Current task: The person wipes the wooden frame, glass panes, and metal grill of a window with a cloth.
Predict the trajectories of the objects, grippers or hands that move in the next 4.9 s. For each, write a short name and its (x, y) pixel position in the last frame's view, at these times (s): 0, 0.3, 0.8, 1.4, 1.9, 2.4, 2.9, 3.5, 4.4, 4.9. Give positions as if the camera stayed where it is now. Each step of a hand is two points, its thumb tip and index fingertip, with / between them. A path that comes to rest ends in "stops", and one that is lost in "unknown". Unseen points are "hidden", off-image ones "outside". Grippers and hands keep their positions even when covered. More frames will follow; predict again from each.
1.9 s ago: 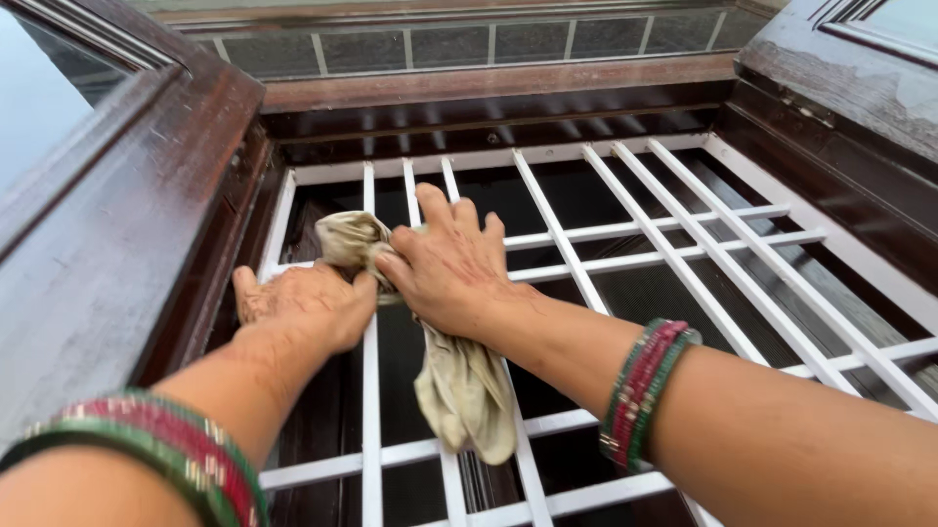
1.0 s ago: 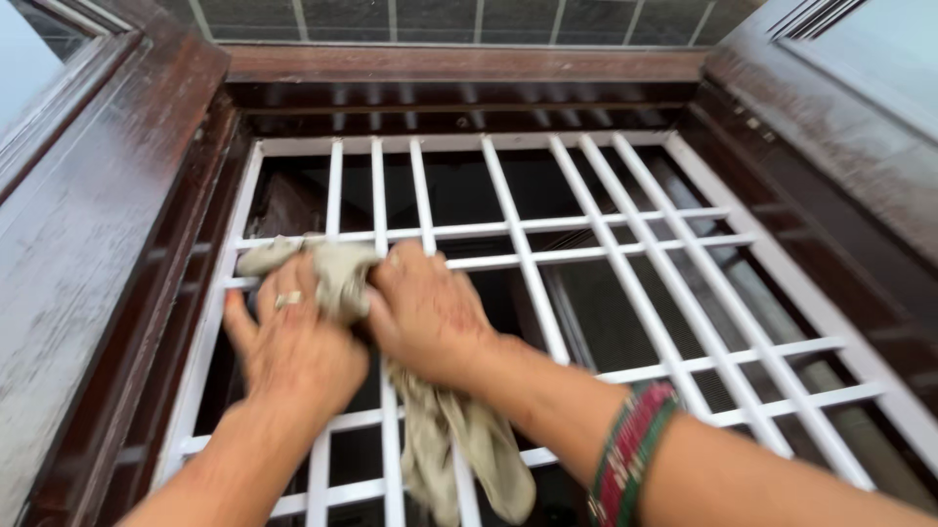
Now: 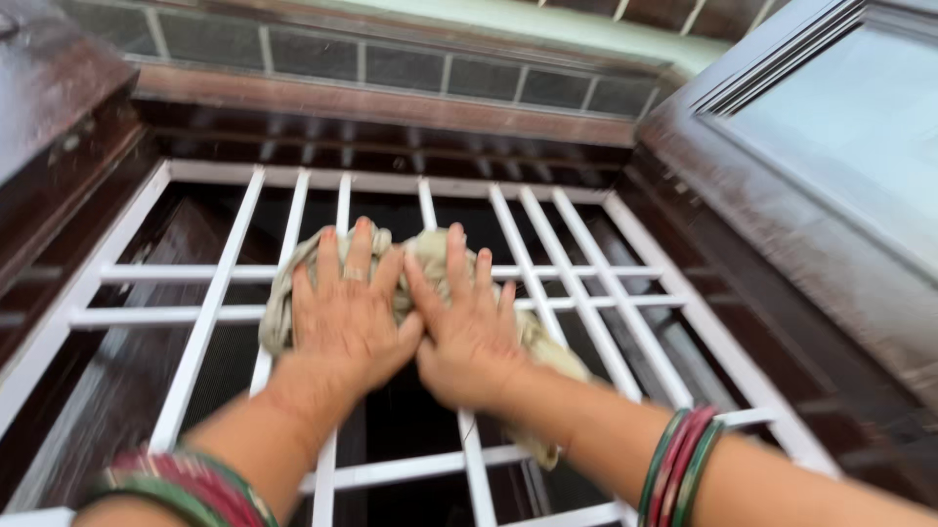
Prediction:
beige cleaning cloth: (425, 263) (408, 227) (445, 261) (483, 298) (589, 313) (712, 432) outside outside outside (913, 254)
wooden window shutter with glass pane and handle: (835, 161) (835, 161) (835, 161) (835, 161) (835, 161) (835, 161) (835, 161) (835, 161) (835, 161) outside
left hand: (420, 314)/(401, 236) (418, 260)/(384, 184) (423, 276)/(413, 237) (478, 336)/(441, 295) (611, 314)/(554, 259) (710, 379)/(687, 325) outside/(803, 480) outside (797, 223)/(772, 214) (768, 206)/(752, 207)
right hand: (418, 340)/(406, 255) (404, 280)/(403, 202) (438, 327)/(431, 265) (508, 299)/(494, 291) (590, 269)/(579, 263) (727, 351)/(713, 329) outside/(862, 500) outside outside/(892, 151) outside

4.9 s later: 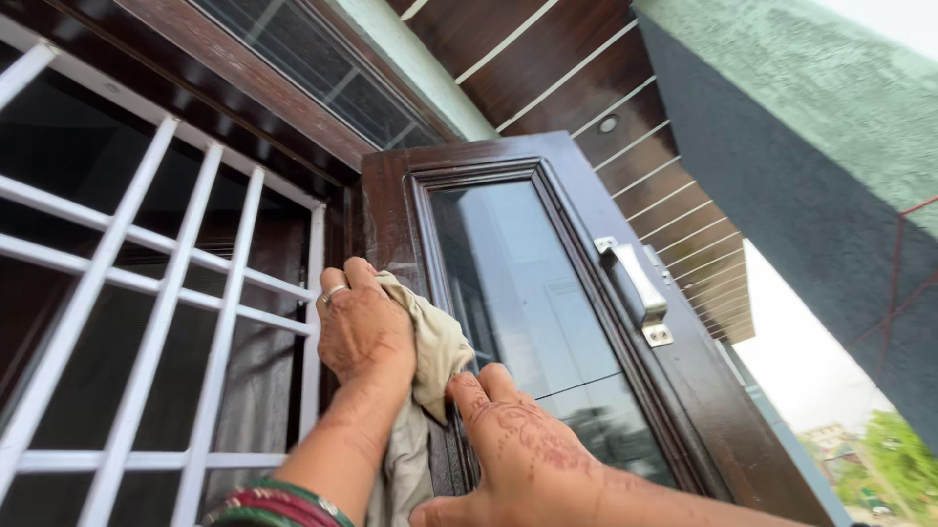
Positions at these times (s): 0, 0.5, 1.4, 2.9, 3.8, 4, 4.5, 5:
beige cleaning cloth: (425, 366) (464, 379) (533, 376) (484, 349) (494, 384) (473, 381) (428, 351) (400, 312)
wooden window shutter with glass pane and handle: (535, 322) (468, 351) (562, 362) (612, 335) (558, 386) (538, 385) (480, 363) (454, 349)
left hand: (372, 282)/(365, 278) (423, 280)/(415, 273) (430, 270)/(426, 281) (488, 363)/(460, 284) (492, 345)/(476, 304) (480, 337)/(466, 298) (451, 287)/(446, 257) (439, 240)/(424, 214)
right hand: (428, 525)/(461, 390) (435, 476)/(468, 485) (564, 298)/(559, 251) (490, 351)/(505, 302) (522, 316)/(539, 319) (510, 311)/(515, 329) (459, 292)/(469, 270) (447, 263)/(454, 240)

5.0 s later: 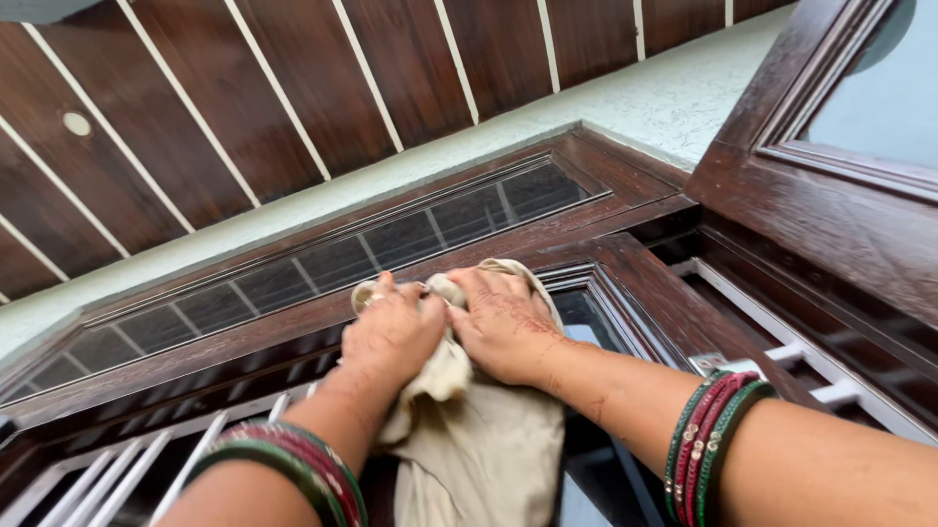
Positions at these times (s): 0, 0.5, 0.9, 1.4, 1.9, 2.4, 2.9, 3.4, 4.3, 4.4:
beige cleaning cloth: (469, 417) (448, 365) (538, 340) (460, 344) (495, 340) (575, 336) (589, 359) (451, 376) (477, 476) (506, 456)
wooden window shutter with glass pane and handle: (557, 425) (547, 403) (550, 392) (579, 382) (569, 376) (552, 395) (556, 425) (561, 401) (574, 497) (568, 478)
left hand: (433, 297)/(419, 283) (410, 264)/(410, 268) (500, 256)/(477, 244) (411, 287)/(397, 270) (447, 286)/(411, 261) (541, 266)/(512, 241) (521, 309)/(501, 271) (421, 286)/(406, 270) (469, 362)/(396, 317) (493, 352)/(421, 305)
right hand: (449, 316)/(455, 278) (403, 276)/(411, 239) (506, 270)/(522, 221) (444, 292)/(464, 237) (458, 286)/(473, 227) (545, 270)/(559, 220) (561, 274)/(578, 262) (415, 295)/(446, 262) (444, 323)/(486, 328) (461, 317)/(518, 278)

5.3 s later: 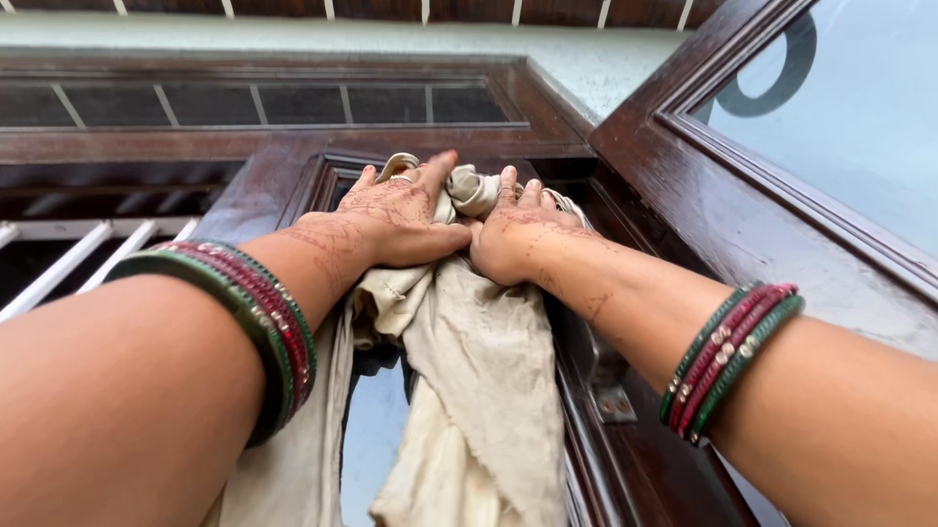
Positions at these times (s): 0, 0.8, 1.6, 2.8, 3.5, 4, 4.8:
beige cleaning cloth: (462, 351) (404, 407) (366, 431) outside hidden outside outside
wooden window shutter with glass pane and handle: (432, 373) (400, 376) (407, 381) (420, 424) (427, 465) (482, 393) (447, 406)
left hand: (466, 235)/(447, 155) (370, 265)/(387, 205) (376, 274)/(323, 180) (218, 435)/(128, 312) outside/(10, 511) outside/(482, 370) (602, 419)/(580, 282)
right hand: (468, 224)/(516, 168) (399, 236)/(446, 208) (364, 273)/(388, 205) outside/(122, 448) unknown

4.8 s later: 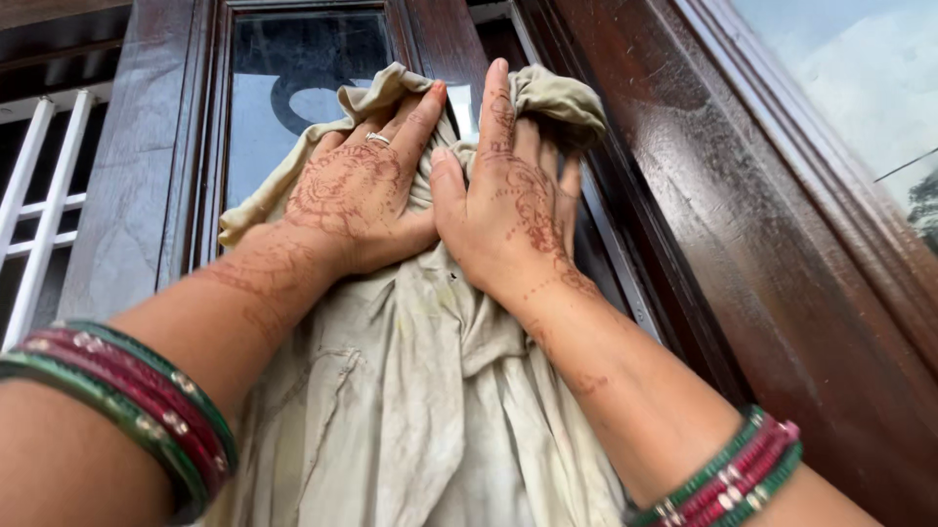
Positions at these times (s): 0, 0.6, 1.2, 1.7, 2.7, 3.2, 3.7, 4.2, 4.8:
beige cleaning cloth: (425, 337) (306, 464) (216, 438) outside outside outside outside outside outside
wooden window shutter with glass pane and handle: (322, 205) (304, 246) (287, 222) (297, 295) (346, 476) (323, 445) (315, 450) (328, 438) (354, 366)
left hand: (452, 201)/(434, 83) (367, 375)/(322, 211) (185, 514)/(11, 392) outside/(89, 438) outside/(27, 505) outside/(360, 444) outside/(268, 496) outside/(83, 508) (165, 484)/(100, 370)
right hand: (434, 164)/(509, 64) (308, 424)/(368, 313) outside/(126, 379) outside/(170, 428) outside/(125, 503) outside/(446, 422) outside/(438, 458) outside/(54, 503) (388, 452)/(404, 405)

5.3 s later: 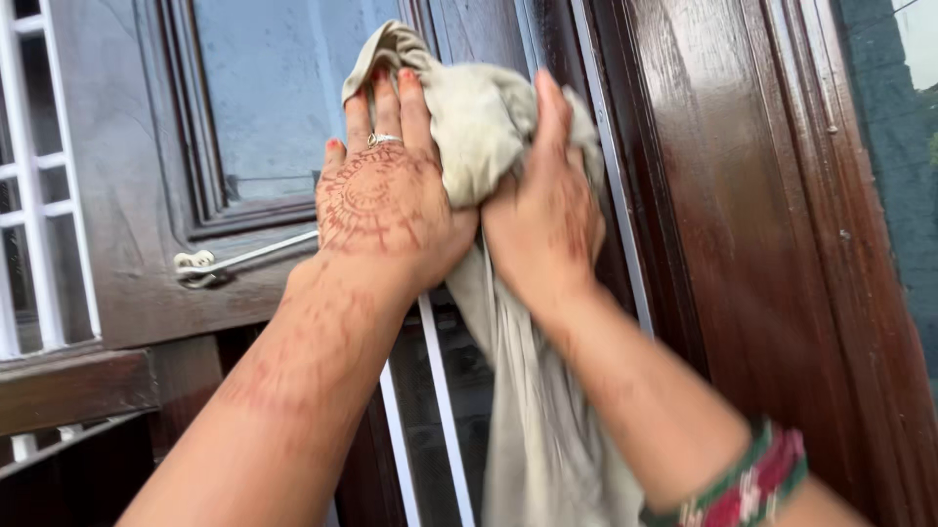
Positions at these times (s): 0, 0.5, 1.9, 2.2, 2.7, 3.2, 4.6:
beige cleaning cloth: (498, 263) (526, 255) (447, 131) (437, 184) (363, 192) (306, 204) (429, 95)
wooden window shutter with glass pane and handle: (293, 117) (301, 36) (292, 41) outside outside outside outside
metal window stay hook: (264, 253) (264, 253) (264, 253) (264, 253) (248, 192) (181, 182) (130, 207)
left hand: (473, 182)/(398, 68) (532, 232)/(438, 92) (394, 24)/outside (320, 87)/outside (256, 96)/(255, 17) (176, 84)/outside outside
right hand: (503, 164)/(558, 81) (547, 180)/(538, 150) (449, 37)/outside (435, 225)/(479, 60) (329, 180)/(345, 41) (184, 151)/outside outside

